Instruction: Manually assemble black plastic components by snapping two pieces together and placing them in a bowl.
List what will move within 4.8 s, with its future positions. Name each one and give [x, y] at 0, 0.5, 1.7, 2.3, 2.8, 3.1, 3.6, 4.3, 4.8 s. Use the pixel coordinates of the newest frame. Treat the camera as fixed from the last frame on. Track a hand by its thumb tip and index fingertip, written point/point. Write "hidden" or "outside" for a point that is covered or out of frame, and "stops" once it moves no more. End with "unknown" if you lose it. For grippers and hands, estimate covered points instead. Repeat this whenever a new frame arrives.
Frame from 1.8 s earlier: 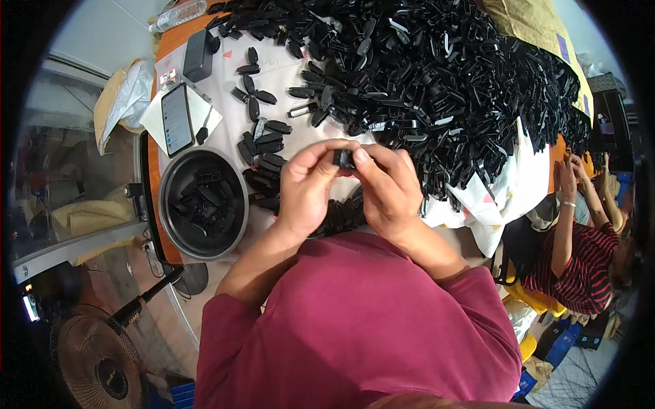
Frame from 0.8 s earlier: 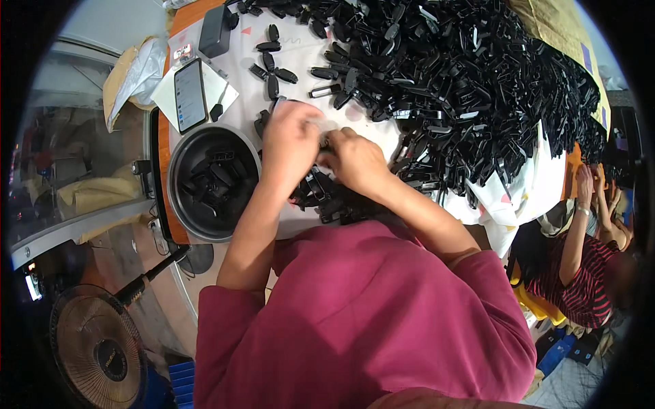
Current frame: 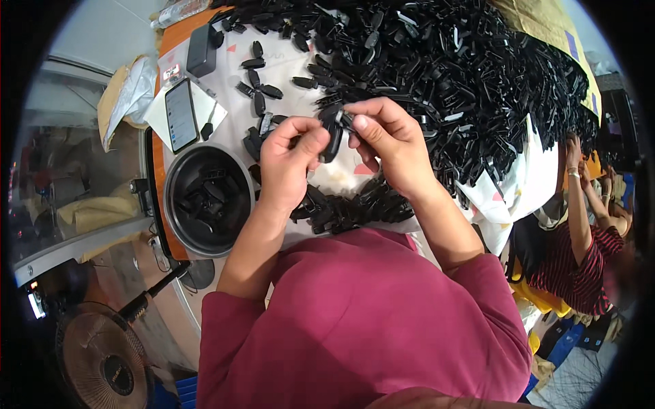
black oval clip cover: [332, 143] [342, 135] hidden hidden hidden hidden hidden hidden hidden
black slotted clip base: [346, 122] [373, 135] hidden hidden hidden hidden hidden hidden hidden
black oval clip cover: hidden hidden [310, 109] [329, 127] [342, 132] [340, 127] [364, 133] [306, 159] [259, 173]
black slotted clip base: hidden hidden hidden [373, 97] [361, 125] [363, 128] [367, 137] [308, 162] [262, 176]
left hand: [322, 131]/[323, 124] [348, 151]/[339, 123] [319, 103]/[315, 103] [319, 122]/[321, 117] [344, 141]/[341, 119] [343, 139]/[335, 114] [349, 137]/[353, 118] [276, 161]/[299, 139] [239, 163]/[242, 148]
right hand: [361, 117]/[348, 108] [385, 126]/[374, 125] [351, 104]/[355, 92] [367, 106]/[370, 90] [368, 134]/[363, 112] [384, 138]/[366, 119] [366, 150]/[368, 124] [324, 175]/[332, 149] [346, 132]/[346, 125]

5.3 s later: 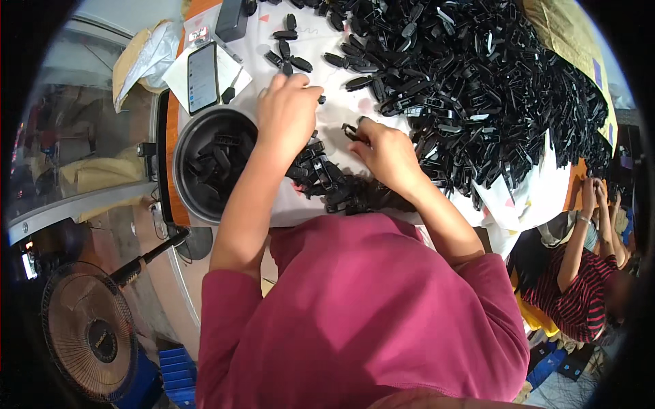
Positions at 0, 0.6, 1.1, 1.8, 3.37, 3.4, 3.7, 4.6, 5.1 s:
black slotted clip base: [352, 133] [404, 112] [415, 117] [382, 127] hidden hidden hidden hidden hidden
black oval clip cover: [319, 99] [383, 109] [393, 112] [380, 124] hidden hidden hidden hidden hidden
left hand: [311, 104]/[314, 92] [371, 106]/[384, 86] [390, 129]/[393, 92] [365, 114]/[371, 103] [395, 117]/[392, 91] [395, 119]/[394, 92] [395, 118]/[395, 97] [347, 85]/[348, 80] [333, 128]/[332, 119]
right hand: [354, 148]/[365, 136] [396, 125]/[404, 95] [409, 134]/[418, 101] [376, 144]/[381, 127] [429, 135]/[430, 107] [428, 138]/[428, 110] [413, 137]/[417, 110] [394, 124]/[390, 110] [382, 124]/[383, 111]

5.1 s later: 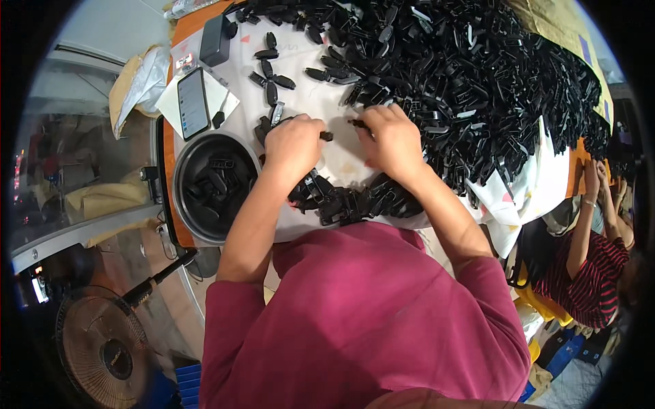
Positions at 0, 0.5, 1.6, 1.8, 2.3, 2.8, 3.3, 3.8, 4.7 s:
black oval clip cover: [325, 136] [355, 128] [371, 129] [381, 135] [233, 166] hidden hidden hidden hidden
black slotted clip base: [358, 124] [377, 128] [382, 132] [383, 141] [235, 168] hidden hidden hidden hidden
black oval clip cover: hidden hidden hidden hidden hidden hidden hidden [296, 140] [315, 137]
black slotted clip base: hidden hidden hidden hidden hidden hidden [336, 163] [331, 165] [334, 139]
left hand: [321, 142]/[319, 133] [353, 129]/[350, 126] [370, 142]/[369, 118] [366, 136]/[369, 120] [242, 168]/[228, 157] [249, 168]/[227, 150] [308, 126]/[299, 119] [283, 134]/[295, 119] [327, 151]/[321, 124]
right hand: [368, 133]/[367, 120] [388, 122]/[389, 99] [392, 156]/[378, 132] [384, 157]/[386, 130] [341, 145]/[341, 128] [316, 171]/[311, 154] [358, 149]/[350, 129] [343, 170]/[340, 155] [343, 149]/[338, 137]

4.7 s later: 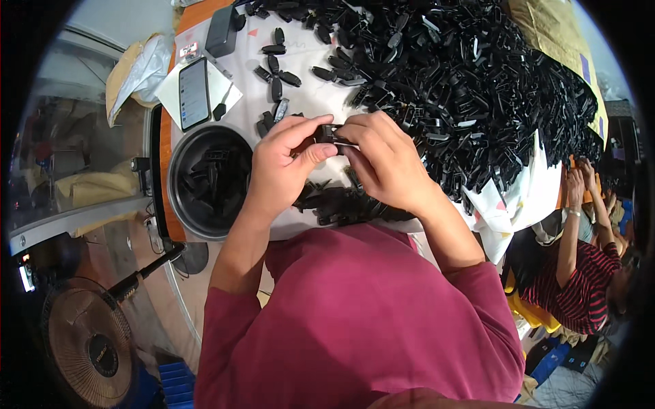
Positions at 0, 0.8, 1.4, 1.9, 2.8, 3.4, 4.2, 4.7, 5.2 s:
black oval clip cover: [324, 134] [365, 135] [378, 127] [365, 108] hidden hidden hidden hidden hidden
black slotted clip base: [344, 137] [368, 139] [379, 130] [367, 112] hidden hidden hidden hidden hidden
black plastic clip: hidden hidden hidden hidden [384, 109] [396, 124] [385, 130] [352, 131] hidden
black oval clip cover: hidden hidden [328, 71] [328, 71] [328, 71] [328, 71] [328, 71] [328, 71] [347, 92]
left hand: [335, 149]/[331, 122] [359, 140]/[357, 111] [360, 116]/[369, 112] [334, 98]/[347, 93] [377, 123]/[374, 99] [381, 133]/[382, 108] [375, 141]/[376, 110] [332, 113]/[348, 112] [320, 78]/[322, 69]
right hand: [352, 148]/[349, 136] [368, 155]/[373, 127] [378, 138]/[380, 129] [376, 122]/[377, 109] [422, 110]/[414, 99] [423, 123]/[422, 122] [403, 130]/[404, 127] [365, 142]/[370, 138] [393, 122]/[391, 116]

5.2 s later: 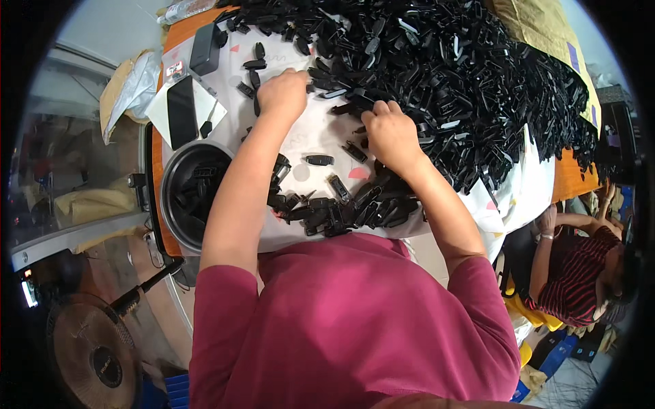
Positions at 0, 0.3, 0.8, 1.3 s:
black oval clip cover: [323, 104] [335, 117] [339, 122] [360, 128]
black slotted clip base: hidden [372, 111] [359, 122] [367, 133]
left hand: [301, 91]/[302, 81] [332, 118]/[320, 121] [346, 139]/[337, 116] [354, 132]/[356, 114]
right hand: [374, 130]/[372, 124] [362, 121]/[369, 102] [374, 135]/[364, 107] [364, 147]/[371, 125]

